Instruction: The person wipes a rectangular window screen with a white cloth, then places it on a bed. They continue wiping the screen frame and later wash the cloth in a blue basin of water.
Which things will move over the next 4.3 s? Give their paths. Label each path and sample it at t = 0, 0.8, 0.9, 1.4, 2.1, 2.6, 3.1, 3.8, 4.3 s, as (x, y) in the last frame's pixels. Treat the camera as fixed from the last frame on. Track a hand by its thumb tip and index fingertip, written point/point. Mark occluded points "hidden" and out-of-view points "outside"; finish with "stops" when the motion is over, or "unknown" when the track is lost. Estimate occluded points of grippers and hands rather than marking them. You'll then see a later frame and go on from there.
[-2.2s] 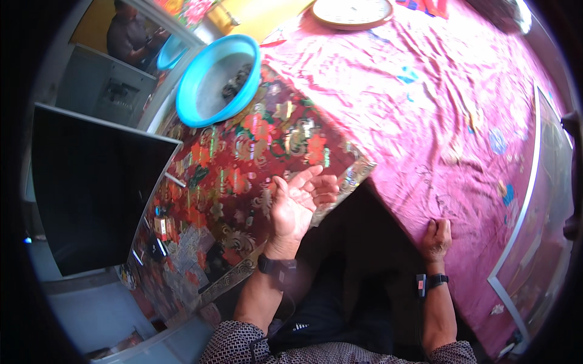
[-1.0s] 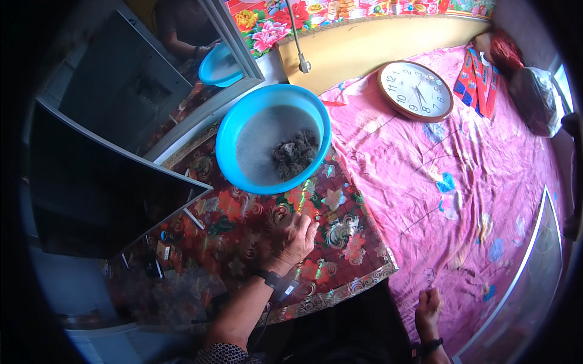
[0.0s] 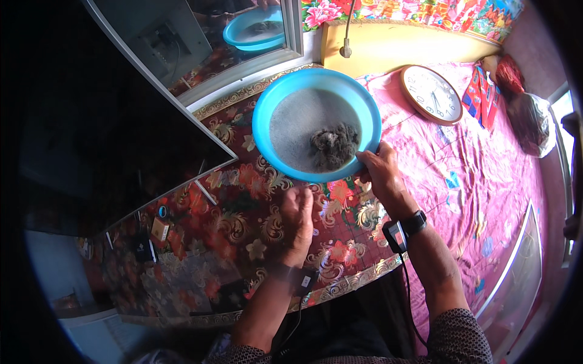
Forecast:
blue plastic basin: (317, 126) (324, 211) (323, 220) (319, 235) stops
wet gray cloth: (334, 146) (334, 146) (334, 146) (334, 146) (319, 240) (313, 232) (304, 229) (305, 223) (331, 226)
left hand: (306, 188)/(309, 189) (286, 265)/(290, 263) (286, 274)/(289, 271) (272, 288)/(280, 290) (284, 290)/(283, 290) (313, 275)/(301, 256) (293, 228)/(314, 225) (275, 226)/(312, 209) (311, 230)/(319, 225)
right hand: (359, 150)/(362, 154) (357, 261)/(361, 250) (355, 270)/(360, 259) (370, 285)/(365, 271) (324, 234)/(324, 220) (319, 223)/(317, 211) (308, 242)/(312, 231) (315, 248)/(313, 218) (334, 214)/(331, 203)

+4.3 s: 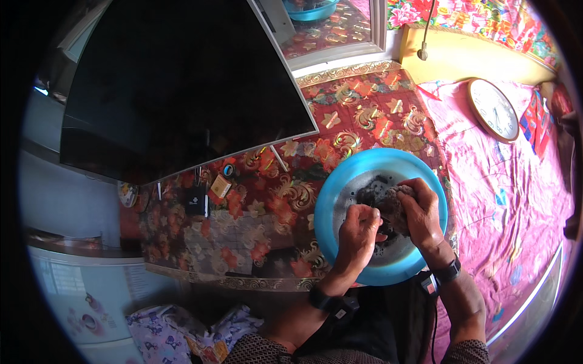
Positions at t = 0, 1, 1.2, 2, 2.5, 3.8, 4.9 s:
wet gray cloth: (394, 209) (372, 204) (372, 217) (375, 217) (373, 219) (374, 222) (378, 233)
left hand: (375, 209)/(381, 208) (362, 203)/(377, 196) (351, 190)/(375, 182) (350, 195)/(370, 186) (345, 195)/(373, 186) (349, 194)/(380, 187) (365, 199)/(387, 199)
right hand: (399, 197)/(398, 187) (372, 212)/(376, 186) (368, 226)/(369, 197) (371, 220)/(373, 198) (369, 227)/(374, 198) (368, 229)/(369, 197) (370, 220)/(377, 214)

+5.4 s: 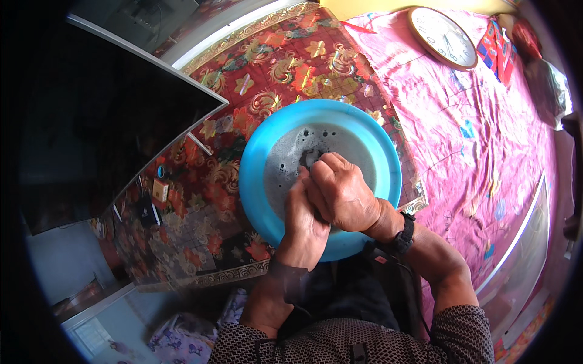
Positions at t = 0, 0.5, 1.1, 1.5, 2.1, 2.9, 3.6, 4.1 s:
wet gray cloth: (314, 200) (311, 195) hidden hidden hidden (318, 179) hidden hidden
left hand: (297, 167)/(322, 164) (281, 157)/(315, 149) (296, 159)/(325, 156) (299, 160)/(325, 156) (303, 167)/(313, 162) (293, 159)/(312, 158) (280, 154)/(321, 150) (298, 154)/(330, 149)
right hand: (307, 186)/(315, 182) (301, 208)/(296, 172) (307, 198)/(309, 179) (304, 195)/(313, 182) (304, 193)/(316, 184) (330, 157)/(313, 145) (304, 212)/(308, 190) (302, 192)/(312, 176)

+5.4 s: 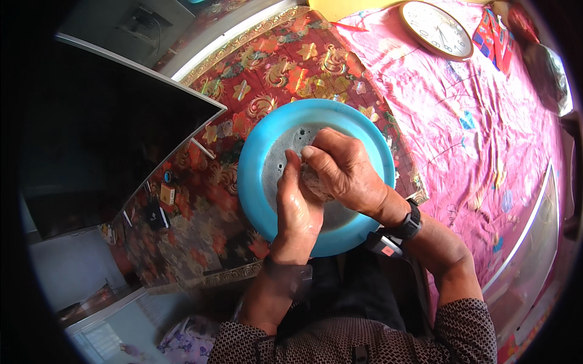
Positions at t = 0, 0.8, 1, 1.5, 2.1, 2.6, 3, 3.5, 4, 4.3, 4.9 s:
left hand: (283, 153)/(312, 144) (290, 155)/(322, 158) (290, 145)/(319, 147) (287, 138)/(308, 138) (290, 140)/(311, 137) (285, 139)/(315, 135) (282, 144)/(313, 135) (279, 148)/(320, 144) (283, 143)/(317, 141) stops
right hand: (303, 160)/(315, 160) (301, 214)/(302, 192) (294, 199)/(301, 179) (289, 179)/(298, 164) (284, 171)/(300, 161) (289, 164)/(301, 158) (308, 168)/(296, 137) (308, 211)/(300, 186) (288, 187)/(297, 170) (292, 181)/(294, 160) (290, 174)/(302, 164)

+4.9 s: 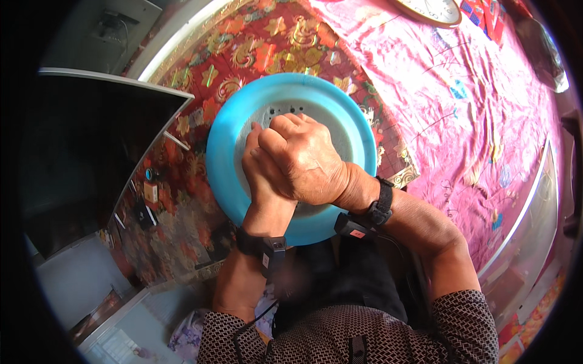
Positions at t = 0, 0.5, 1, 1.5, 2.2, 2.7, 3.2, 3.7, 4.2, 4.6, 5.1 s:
left hand: (252, 123)/(285, 117) (235, 129)/(265, 117) (244, 123)/(281, 125) (257, 129)/(273, 126) (263, 129)/(275, 127) (257, 128)/(273, 125) (240, 125)/(265, 115) (230, 135)/(278, 123) (258, 132)/(279, 131) stops
right hand: (256, 160)/(267, 147) (259, 171)/(242, 130) (274, 200)/(263, 171) (252, 178)/(253, 159) (247, 156)/(263, 149) (245, 157)/(259, 148) (258, 140)/(265, 136) (271, 200)/(248, 164) (271, 188)/(269, 165) (255, 175)/(267, 164) (250, 170)/(264, 160)

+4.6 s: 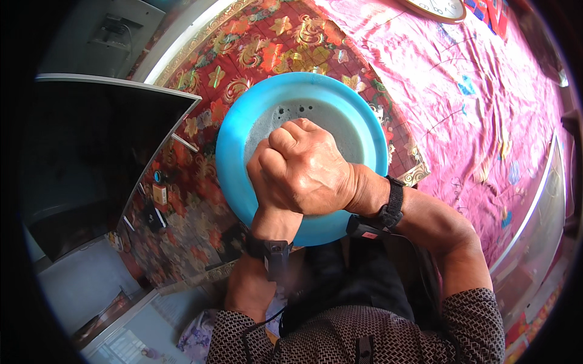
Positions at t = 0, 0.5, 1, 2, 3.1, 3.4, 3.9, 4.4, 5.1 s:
wet gray cloth: hidden hidden (282, 150) (277, 157) (262, 157) (256, 175) (256, 155) (295, 118) hidden
left hand: (272, 136)/(287, 134) (268, 135)/(289, 130) (246, 128)/(290, 118) (270, 200)/(301, 136) (316, 191)/(331, 170) (317, 197)/(334, 169) (315, 197)/(330, 180) (308, 184)/(316, 162) (301, 178)/(311, 142)
right hand: (266, 176)/(278, 165) (261, 171)/(274, 161) (266, 167)/(272, 139) (280, 175)/(269, 128) (281, 175)/(273, 151) (271, 186)/(259, 167) (272, 168)/(261, 151) (293, 132)/(282, 112) (307, 182)/(286, 167)

